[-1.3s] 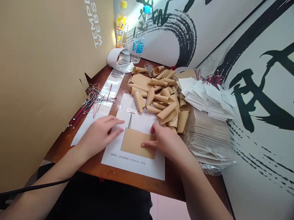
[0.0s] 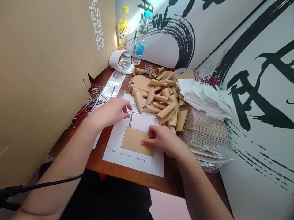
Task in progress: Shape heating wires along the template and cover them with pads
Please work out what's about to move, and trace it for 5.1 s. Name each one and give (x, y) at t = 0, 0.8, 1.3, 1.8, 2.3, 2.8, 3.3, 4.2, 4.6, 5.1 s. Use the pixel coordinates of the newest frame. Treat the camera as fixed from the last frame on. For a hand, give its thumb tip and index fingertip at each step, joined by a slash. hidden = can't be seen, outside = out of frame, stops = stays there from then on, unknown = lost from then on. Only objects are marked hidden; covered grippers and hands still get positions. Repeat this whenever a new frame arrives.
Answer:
small tangle of red, black and white wires: (104, 98) (104, 98) (111, 102) (110, 102) (105, 104) (106, 102) (108, 101) (115, 119) (121, 115) (125, 108)
left hand: (128, 114)/(130, 112) (125, 100)/(129, 101) (116, 102)/(118, 101) (113, 101)/(116, 103) (110, 79)/(117, 81) (111, 81)/(116, 78) (115, 87)/(118, 82) (131, 120)/(131, 118) (127, 116)/(134, 106) (125, 108)/(126, 111)
right hand: (143, 142)/(153, 139) (143, 143)/(151, 139) (142, 140)/(150, 138) (141, 141)/(150, 139) (135, 132)/(138, 130) (132, 137)/(135, 137) (128, 145)/(129, 150) (140, 117)/(142, 121) (150, 111)/(152, 117) (164, 107)/(164, 114)

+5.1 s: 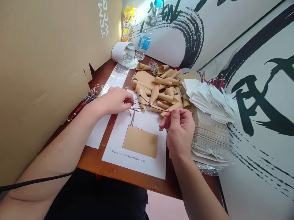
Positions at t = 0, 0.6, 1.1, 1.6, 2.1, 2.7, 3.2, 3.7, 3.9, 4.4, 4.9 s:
small tangle of red, black and white wires: (140, 105) (137, 116) (139, 124) (142, 121) (141, 121) (141, 121) (141, 120) (137, 112) (137, 112) (139, 112) (138, 108)
left hand: (128, 105)/(129, 108) (134, 110)/(134, 114) (138, 123)/(133, 125) (142, 119)/(146, 113) (142, 110)/(144, 112) (145, 110)/(149, 111) (138, 108)/(141, 110) (137, 98)/(137, 102) (138, 98)/(138, 101) (128, 102)/(130, 104) (113, 105)/(117, 103)
right hand: (173, 106)/(171, 115) (149, 117)/(148, 117) (143, 116)/(141, 115) (153, 110)/(155, 115) (151, 114)/(150, 112) (159, 111)/(157, 110) (162, 111)/(161, 111) (140, 125)/(143, 122) (142, 125)/(143, 128) (147, 119)/(151, 123) (161, 111)/(165, 116)

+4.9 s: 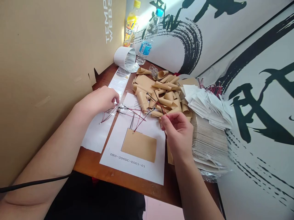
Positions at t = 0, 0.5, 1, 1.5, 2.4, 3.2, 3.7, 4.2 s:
small tangle of red, black and white wires: (138, 111) (137, 112) (137, 112) (129, 115) (129, 115) (130, 115) (132, 112) (137, 111)
large bundle of red and black heating wires: (84, 110) (84, 110) (84, 110) (84, 110) hidden (93, 104) (95, 104) hidden
left hand: (113, 107)/(117, 105) (118, 102)/(121, 104) (119, 104)/(129, 101) (94, 86)/(100, 74) unknown
right hand: (161, 115)/(164, 120) (154, 116)/(154, 120) (160, 115)/(159, 116) (148, 120)/(147, 121) (150, 119)/(148, 120) (150, 119)/(149, 121) (161, 116)/(156, 115) (170, 116)/(167, 112)

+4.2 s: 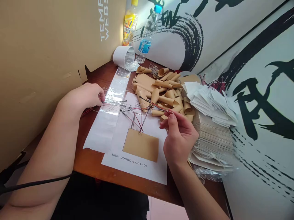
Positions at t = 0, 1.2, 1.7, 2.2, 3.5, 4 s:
small tangle of red, black and white wires: (137, 110) (144, 116) (150, 89) (114, 80) (115, 83) (115, 83)
large bundle of red and black heating wires: hidden (85, 109) (87, 112) (89, 114) (99, 108) (110, 122)
single heating wire with red and black leads: hidden hidden hidden hidden (116, 100) (141, 100)
right hand: (171, 114)/(168, 111) (138, 121)/(149, 110) (148, 93)/(148, 91) (118, 84)/(122, 83) (124, 102)/(122, 101) (159, 99)/(162, 97)

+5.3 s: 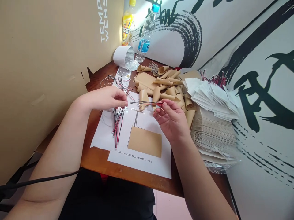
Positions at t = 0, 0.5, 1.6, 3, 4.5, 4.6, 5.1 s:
large bundle of red and black heating wires: (118, 121) (120, 119) (119, 123) (101, 126) (101, 112) stops
single heating wire with red and black leads: (146, 103) (141, 128) (144, 112) (148, 117) (139, 110) (139, 109) (140, 111)
curled brown backing paper: (143, 98) (143, 98) (143, 98) (143, 98) (143, 98) (144, 97) (160, 85)
left hand: (127, 106)/(124, 108) (130, 88)/(127, 93) (135, 93)/(132, 96) (113, 120)/(108, 120) (134, 105)/(133, 107) (136, 105)/(136, 108) (137, 106)/(137, 109)
right hand: (163, 103)/(164, 101) (151, 110)/(148, 108) (160, 103)/(162, 103) (164, 102)/(164, 105) (146, 115)/(138, 113) (146, 115)/(137, 111) (168, 102)/(164, 83)

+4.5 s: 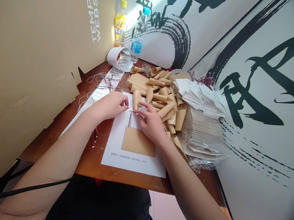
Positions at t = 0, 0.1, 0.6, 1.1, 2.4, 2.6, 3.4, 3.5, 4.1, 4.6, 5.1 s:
single heating wire with red and black leads: (132, 111) (132, 110) (134, 112) (132, 111) (129, 114) (129, 119) stops
curled brown backing paper: (137, 100) (137, 98) (152, 85) (169, 91) (170, 94) stops
left hand: (127, 106)/(126, 108) (129, 106)/(129, 109) (130, 106)/(130, 110) (129, 106)/(129, 109) (124, 105)/(130, 105) (124, 106)/(130, 105) (120, 107)/(126, 105) (119, 106)/(125, 105) (122, 106)/(126, 104) (123, 107)/(127, 104) (124, 107)/(127, 105)
right hand: (139, 115)/(132, 114) (140, 116)/(131, 112) (159, 102)/(155, 84) (168, 102)/(164, 106) (133, 130)/(131, 132) (129, 145)/(128, 149) (128, 149)/(126, 153) stops

